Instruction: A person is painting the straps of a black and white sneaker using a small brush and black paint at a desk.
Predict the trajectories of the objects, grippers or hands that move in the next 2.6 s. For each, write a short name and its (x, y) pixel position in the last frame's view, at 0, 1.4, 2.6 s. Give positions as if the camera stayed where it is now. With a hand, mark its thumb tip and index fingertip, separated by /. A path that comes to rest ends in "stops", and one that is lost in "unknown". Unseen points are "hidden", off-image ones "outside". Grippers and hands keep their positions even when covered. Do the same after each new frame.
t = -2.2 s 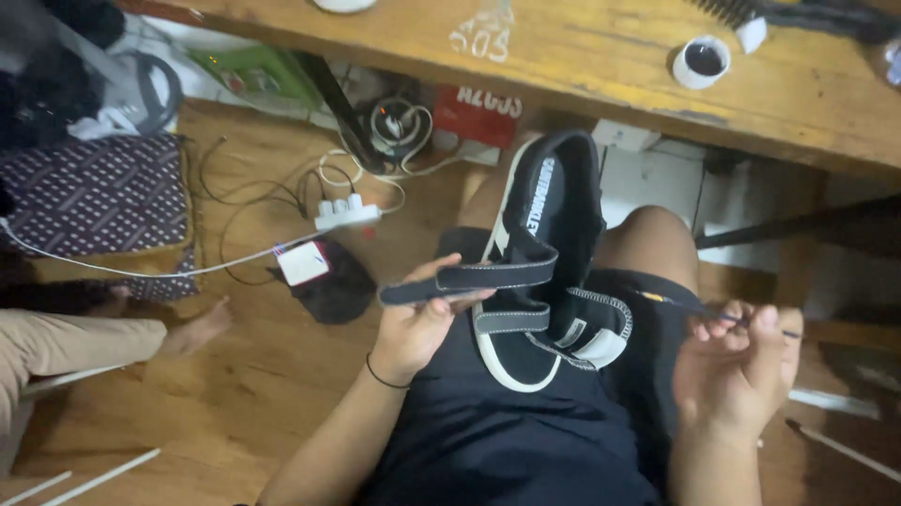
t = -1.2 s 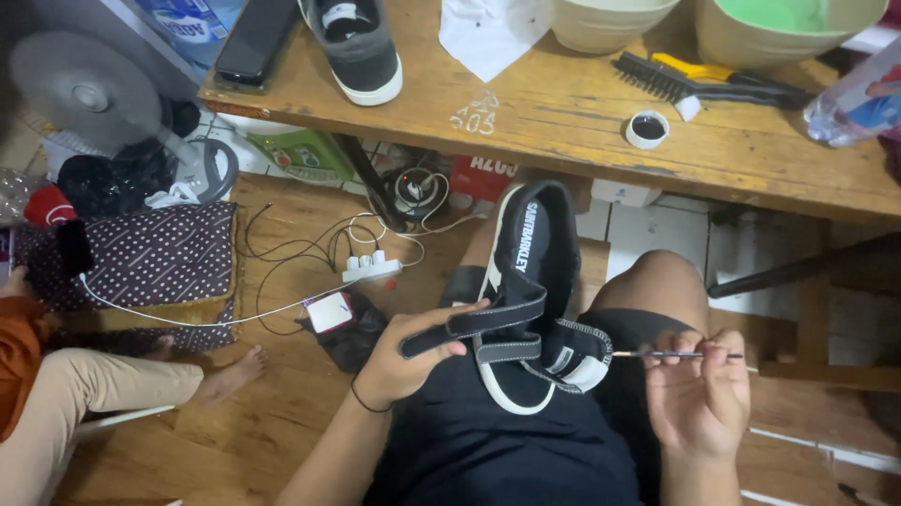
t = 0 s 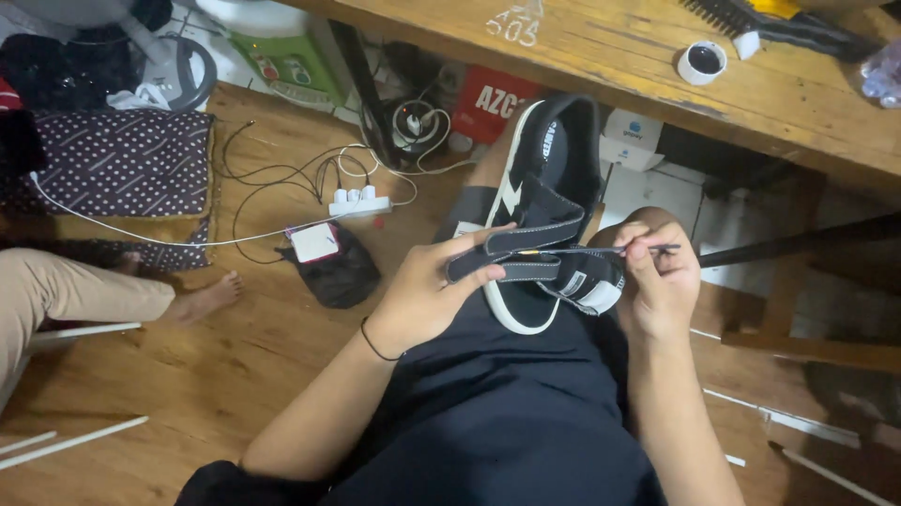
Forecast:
thin black paintbrush: (594, 250) (597, 250) (660, 252)
left hand: (507, 265)/(508, 223) (502, 256)/(508, 215) (534, 309)/(509, 238)
right hand: (632, 245)/(643, 250) (622, 243)/(636, 249) (677, 274)/(672, 278)

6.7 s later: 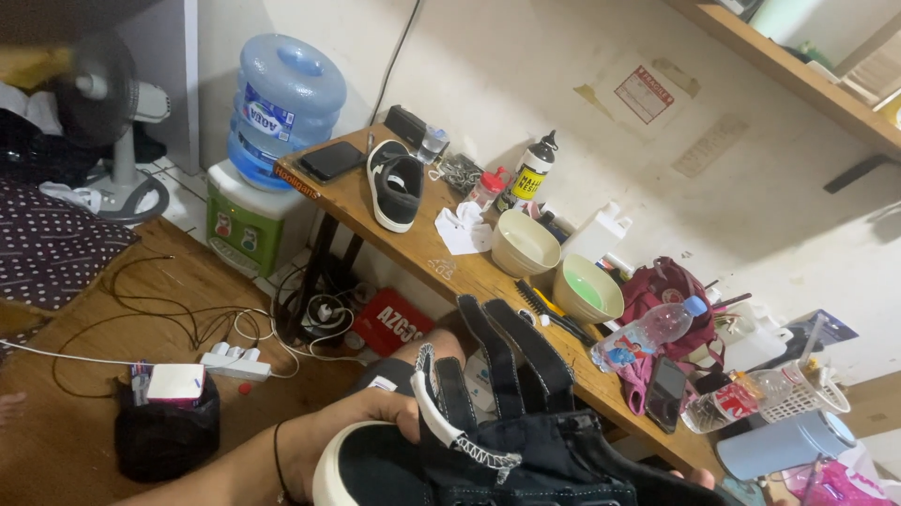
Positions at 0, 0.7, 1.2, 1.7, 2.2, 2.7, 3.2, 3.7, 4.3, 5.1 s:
black and white sneaker with open velcro straps: (507, 450) (508, 456) (519, 446) (501, 440) (475, 447) (474, 462) (441, 454) (445, 432) (488, 416) (477, 409)
thin black paintbrush: hidden hidden hidden hidden (663, 432) (701, 447) (656, 453) (649, 449) (651, 479) (643, 504)
left hand: (414, 437)/(453, 454) (425, 424)/(438, 429) (430, 379)/(449, 407) (411, 380)/(459, 412) (387, 438)/(444, 462) (373, 458)/(410, 476) (340, 402)/(363, 417) (376, 336)/(405, 352) (482, 300)/(504, 335) (502, 296)/(526, 337)

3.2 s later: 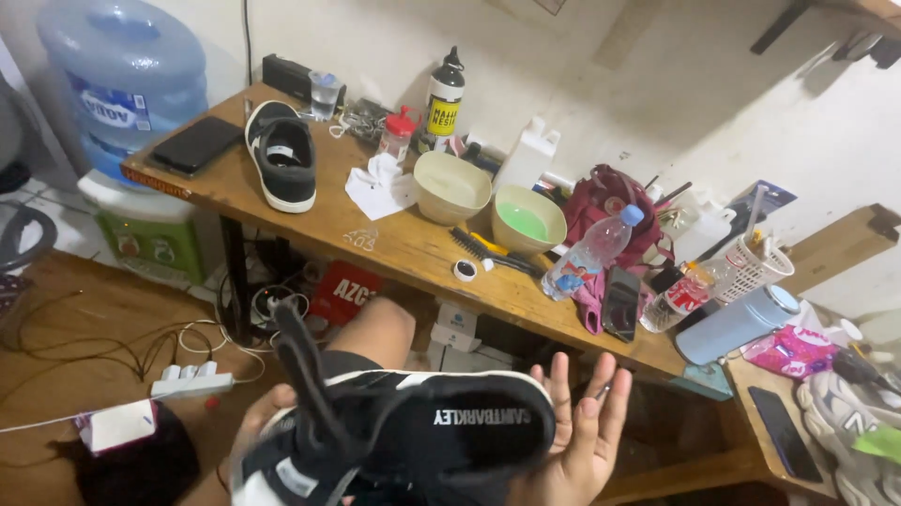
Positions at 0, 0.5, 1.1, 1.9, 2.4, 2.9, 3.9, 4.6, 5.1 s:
black and white sneaker with open velcro straps: (401, 433) (393, 417) (430, 393) (411, 394) (396, 386) (381, 390) (424, 382) (406, 380) (392, 358)
thin black paintbrush: (610, 382) (605, 375) (616, 397) (610, 424) hidden hidden (597, 353) (565, 364) (548, 358)
left hand: (293, 402)/(324, 409) (301, 331)/(341, 337) (389, 273)/(428, 302) (391, 275)/(442, 307) (359, 282)/(442, 301) (342, 293)/(394, 317) (344, 359)/(373, 368) (337, 346)/(357, 353) (337, 317)/(349, 329)
right hand: (588, 404)/(626, 377) (583, 444)/(607, 397) (592, 457)/(616, 416) (607, 493)/(610, 439) unknown

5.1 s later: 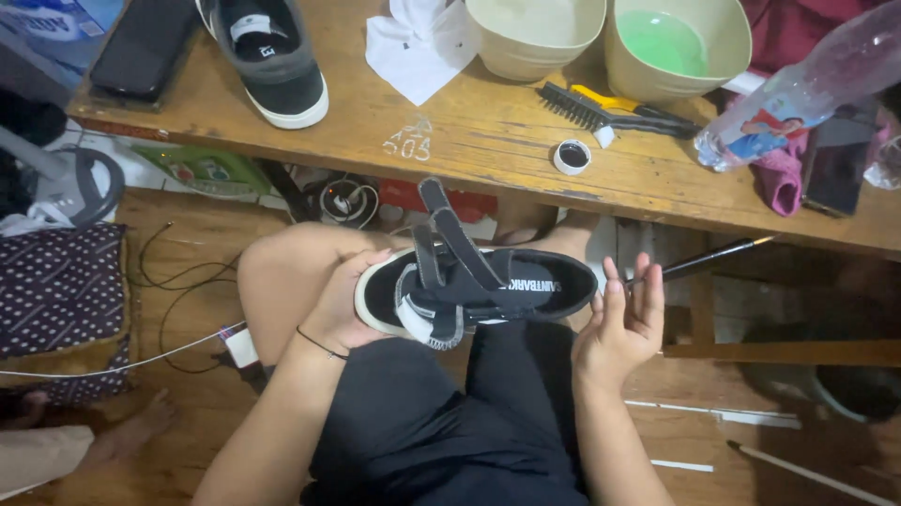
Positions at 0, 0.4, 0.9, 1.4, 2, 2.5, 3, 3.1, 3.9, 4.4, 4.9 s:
black and white sneaker with open velcro straps: (476, 290) (486, 299) (512, 334) (471, 303) (456, 294) (453, 277) (457, 249) (460, 256) (479, 286) (476, 341) (462, 357)
thin black paintbrush: (700, 260) (718, 274) (788, 317) (731, 264) (680, 252) (706, 202) (726, 164) (724, 169) (702, 235) (677, 282) (655, 291)
left hand: (394, 253)/(414, 265) (387, 260)/(428, 276) (376, 278)/(435, 301) (365, 264)/(396, 280) (350, 250)/(379, 262) (319, 265)/(365, 254) (341, 248)/(386, 232) (345, 243)/(384, 234) (354, 246)/(390, 242) (335, 313)/(373, 301) (339, 331)/(353, 349)
right hand: (615, 283)/(660, 269) (639, 296)/(688, 283) (708, 345)/(767, 332) (632, 306)/(683, 289) (598, 294)/(641, 274) unknown

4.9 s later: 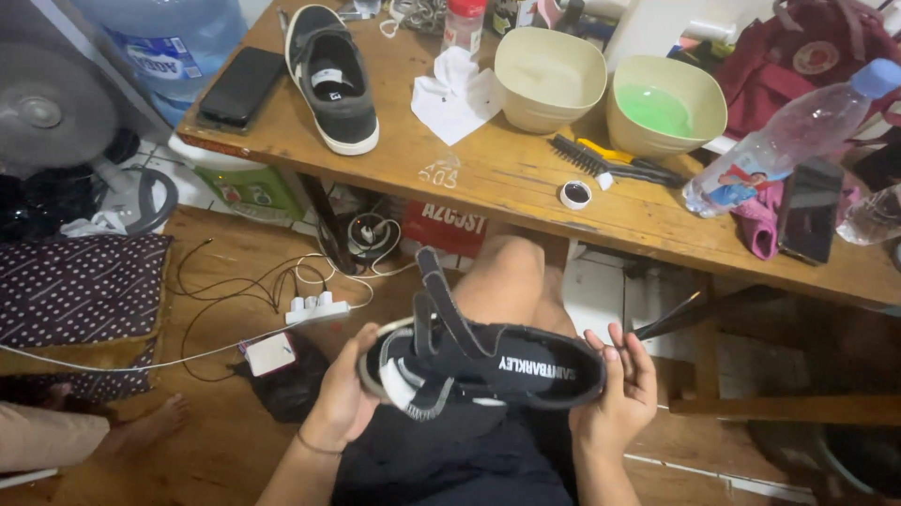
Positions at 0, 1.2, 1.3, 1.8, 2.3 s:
thin black paintbrush: (662, 319) (650, 321) (652, 321) (644, 321) (642, 340)
left hand: (373, 332)/(383, 349) (423, 311)/(424, 325) (423, 309)/(428, 325) (404, 273)/(410, 284) (410, 271)/(420, 280)

